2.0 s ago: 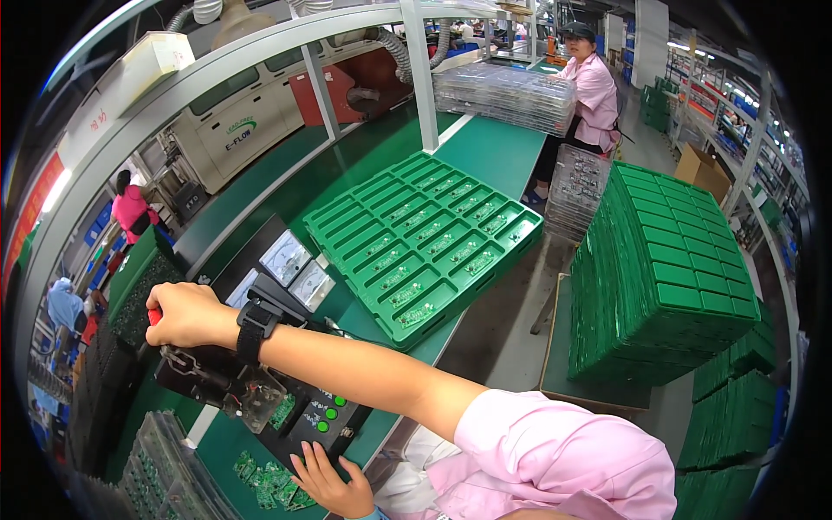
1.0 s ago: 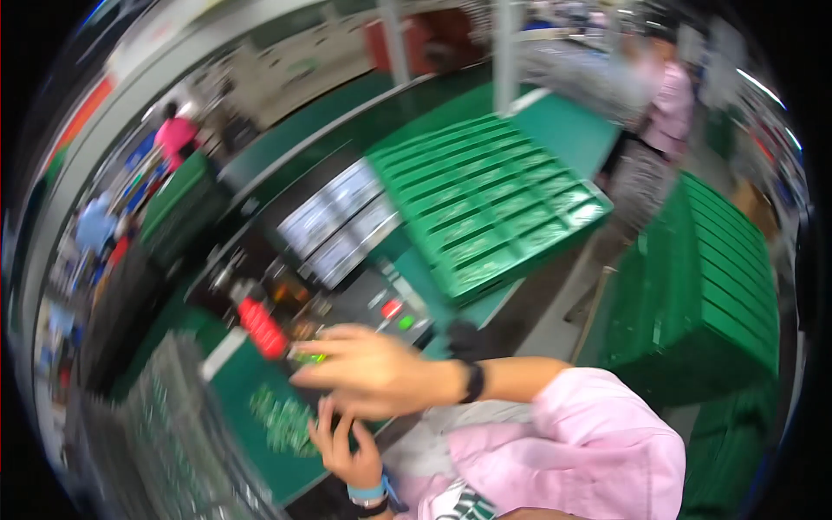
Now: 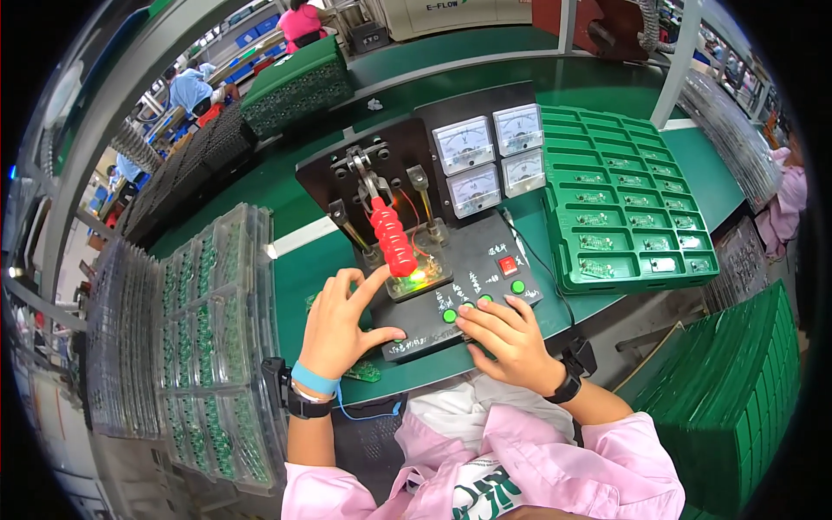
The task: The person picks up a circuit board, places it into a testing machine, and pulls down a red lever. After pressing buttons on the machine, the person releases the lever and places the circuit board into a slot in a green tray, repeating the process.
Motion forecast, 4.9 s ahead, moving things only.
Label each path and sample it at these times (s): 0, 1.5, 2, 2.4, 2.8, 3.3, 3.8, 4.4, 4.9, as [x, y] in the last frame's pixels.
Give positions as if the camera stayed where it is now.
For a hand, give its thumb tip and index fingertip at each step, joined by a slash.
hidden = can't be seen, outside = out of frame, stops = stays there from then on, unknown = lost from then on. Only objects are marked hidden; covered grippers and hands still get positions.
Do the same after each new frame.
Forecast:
red clamp lever: [393, 239] [393, 239] [393, 239] [393, 239] [393, 239] [328, 114] stops
small green circuit board: [417, 282] [393, 290] [626, 193] [641, 147] [629, 136] hidden hidden hidden hidden
small green circuit board: hidden [342, 295] [415, 276] [422, 275] [421, 271] [416, 281] stops
left hand: [397, 338]/[383, 266] [329, 310]/[336, 296] [404, 299]/[417, 275] [432, 317]/[426, 282] [443, 317]/[424, 280] [461, 334]/[435, 293] [380, 330]/[372, 304] [402, 338]/[374, 270] [406, 346]/[395, 267]
right hand: [473, 344]/[461, 317] [411, 304]/[414, 298] [632, 196]/[628, 188] [639, 152]/[645, 139] [624, 131]/[628, 107] [341, 150]/[342, 104] [497, 311]/[496, 268] [476, 344]/[465, 324] [479, 332]/[467, 320]

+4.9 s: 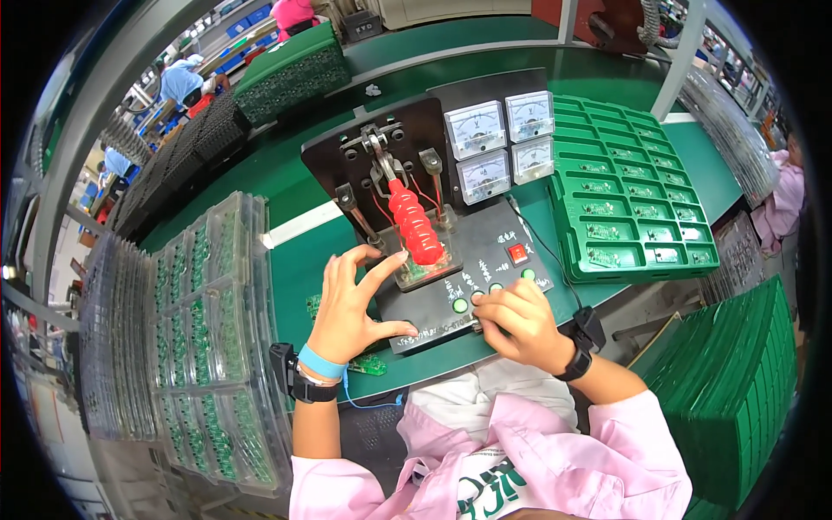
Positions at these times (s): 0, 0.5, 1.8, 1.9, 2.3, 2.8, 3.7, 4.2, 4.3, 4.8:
red clamp lever: [413, 224] [413, 224] [413, 224] [413, 224] [413, 224] [413, 224] [336, 210] [399, 219] stops
small green circuit board: [428, 270] [428, 270] [653, 129] [642, 121] hidden hidden hidden hidden hidden hidden
small green circuit board: hidden hidden [318, 282] [338, 296] [421, 260] [431, 259] [429, 264] stops
left hand: [414, 336]/[405, 254] [348, 305]/[318, 267] [311, 304]/[314, 279] [321, 316]/[326, 292] [409, 305]/[422, 273] [447, 308]/[429, 265] [435, 341]/[428, 306] [383, 310]/[371, 277] [385, 313]/[371, 276] [405, 322]/[374, 249]
right hand: [488, 321]/[477, 309] [405, 138]/[391, 75] [650, 137]/[649, 130] [634, 128]/[637, 122] [633, 110]/[641, 105] [382, 170]/[380, 99] [349, 223]/[324, 178] [506, 321]/[505, 306] [488, 336]/[474, 310] [487, 336]/[475, 307]

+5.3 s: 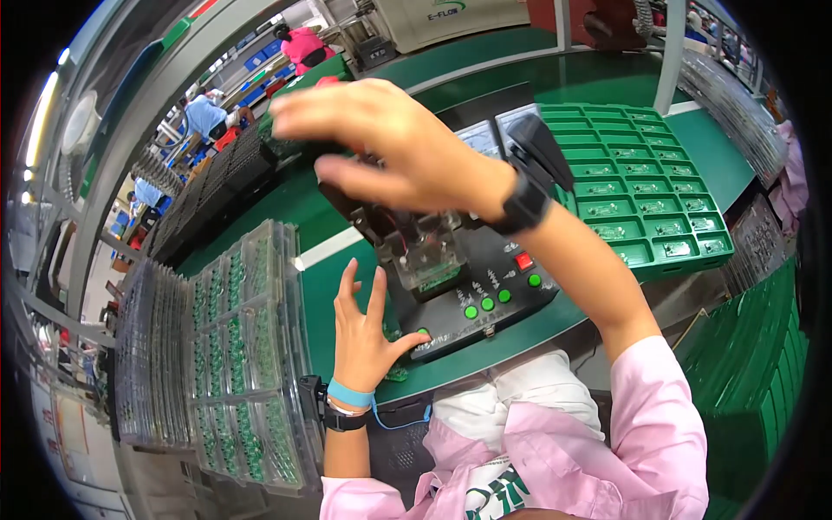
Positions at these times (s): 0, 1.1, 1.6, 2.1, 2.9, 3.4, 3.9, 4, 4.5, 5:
red clamp lever: [328, 88] [375, 113] [375, 113] [327, 130] [319, 131] [345, 256] [407, 240] [407, 240] [407, 240] [354, 117]
small green circuit board: [439, 277] [628, 128] hidden hidden hidden hidden hidden hidden hidden hidden
small green circuit board: hidden [412, 310] [448, 272] [447, 271] [443, 268] [438, 273] [433, 278] stops
left hand: [419, 323]/[382, 266] [384, 323]/[396, 304] [447, 314]/[434, 275] [470, 321]/[429, 267] [479, 320]/[436, 261] [447, 350]/[431, 315] [404, 328]/[389, 299] [405, 329]/[390, 297] [419, 340]/[397, 271] [411, 334]/[380, 287]
right hand: [335, 185]/[294, 158] [617, 143]/[624, 131] [523, 120]/[530, 103] [326, 150]/[328, 135] [330, 150]/[328, 129] [374, 282]/[345, 232] [510, 327]/[497, 306] [502, 341]/[487, 318] [494, 339]/[482, 317] [336, 146]/[317, 106]

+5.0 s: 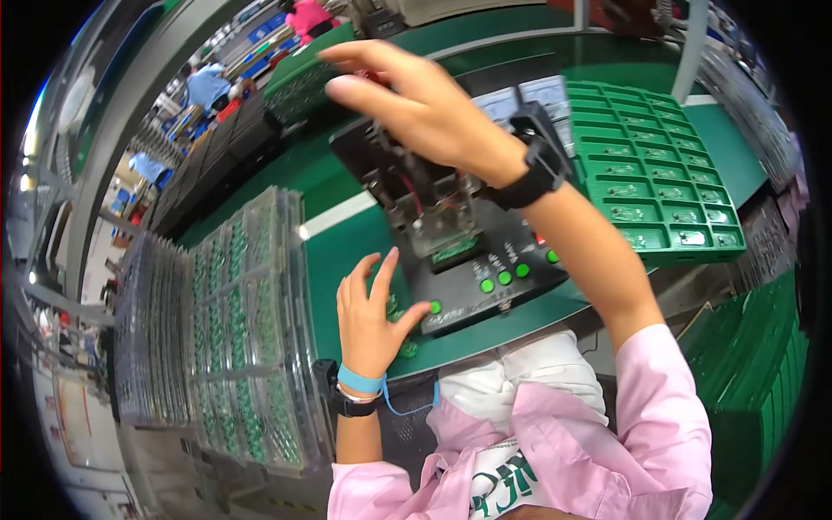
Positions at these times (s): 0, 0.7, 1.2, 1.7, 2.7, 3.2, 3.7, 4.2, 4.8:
red clamp lever: [370, 78] [359, 93] [359, 93] [359, 93] [360, 90] stops
small green circuit board: [454, 248] [441, 267] [632, 99] hidden hidden hidden hidden hidden hidden
small green circuit board: hidden hidden [383, 295] [448, 242] [441, 255] [449, 250] stops
left hand: [422, 309]/[392, 258] [395, 335]/[387, 321] [378, 313]/[372, 299] [451, 276]/[454, 252] [506, 311]/[465, 255] [427, 310]/[415, 284] [424, 304]/[404, 260] [434, 314]/[418, 241] [380, 324]/[364, 303]
right hand: [356, 102]/[336, 60] [470, 268]/[469, 258] [630, 112]/[629, 101] [633, 91]/[634, 70] [341, 120]/[355, 74] [520, 281]/[504, 244] [506, 321]/[495, 293] [505, 319]/[494, 293] [423, 175]/[402, 135]

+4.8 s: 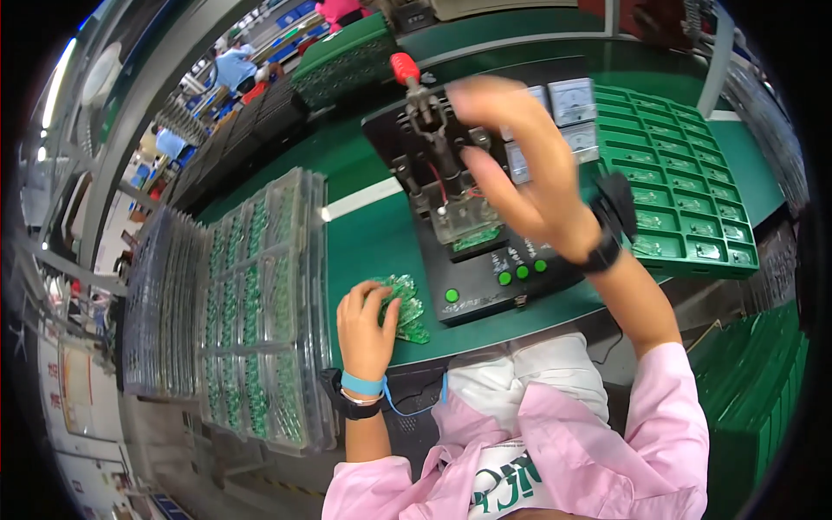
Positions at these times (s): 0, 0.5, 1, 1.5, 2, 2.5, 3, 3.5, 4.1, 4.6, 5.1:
small green circuit board: [476, 238] [457, 251] [660, 123] [657, 122] hidden hidden hidden hidden hidden hidden hidden
small green circuit board: hidden [408, 308] [406, 280] [489, 236] [488, 233] [471, 242] [471, 242] [471, 242] [471, 242] [459, 240] [448, 238]
left hand: [398, 309]/[385, 286] [405, 323]/[404, 312] [390, 291]/[396, 276] [482, 271]/[484, 241] [513, 288]/[491, 238] [504, 316]/[488, 267] [490, 327]/[486, 292] [439, 301]/[424, 254] [446, 302]/[438, 231] [398, 318]/[400, 303] [402, 323]/[403, 307]
right hand: [462, 161]/[446, 119] [487, 263]/[481, 250] [658, 128]/[657, 119] [649, 127]/[651, 116] [620, 102]/[623, 82] [390, 82]/[403, 50] [556, 285]/[568, 242] [530, 316]/[517, 287] [485, 295]/[473, 268] [458, 252]/[452, 234] [467, 259]/[476, 253]

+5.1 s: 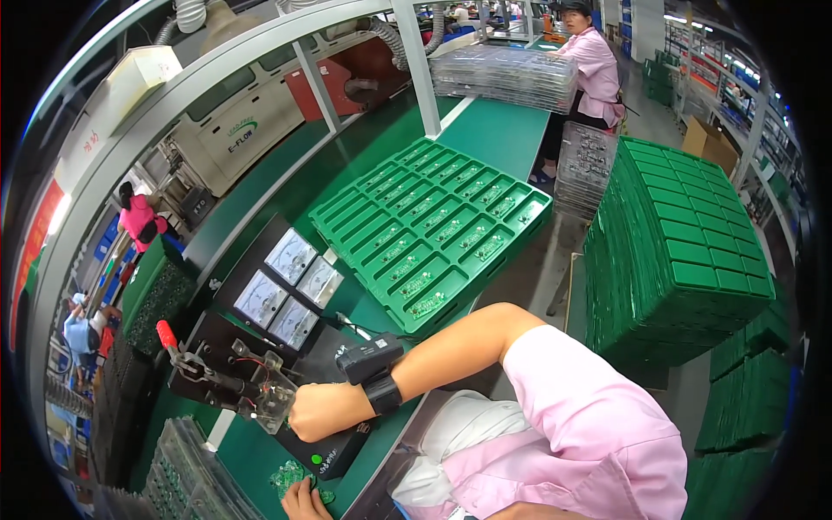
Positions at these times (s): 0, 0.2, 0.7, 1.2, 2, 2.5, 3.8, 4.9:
red clamp lever: [166, 335] [166, 335] [166, 335] [166, 335] [175, 313] [264, 383] [175, 311] [171, 326]
small green circuit board: [289, 419] [299, 397] [339, 175] hidden hidden hidden hidden hidden
small green circuit board: hidden hidden [276, 484] [295, 413] [300, 407] [300, 407] [300, 407] [358, 316]
left hand: [318, 492]/[310, 481] [315, 491]/[307, 481] [285, 490]/[277, 479] [311, 437]/[306, 414] [387, 437]/[333, 416] [376, 448]/[339, 426] [301, 468]/[263, 450] [328, 424]/[306, 403]
right hand: [313, 423]/[315, 414] [325, 403]/[326, 393] [346, 179]/[338, 172] [340, 169]/[326, 161] [197, 375]/[161, 334] [383, 396]/[350, 388] [169, 368]/[145, 349] [377, 303]/[365, 301]

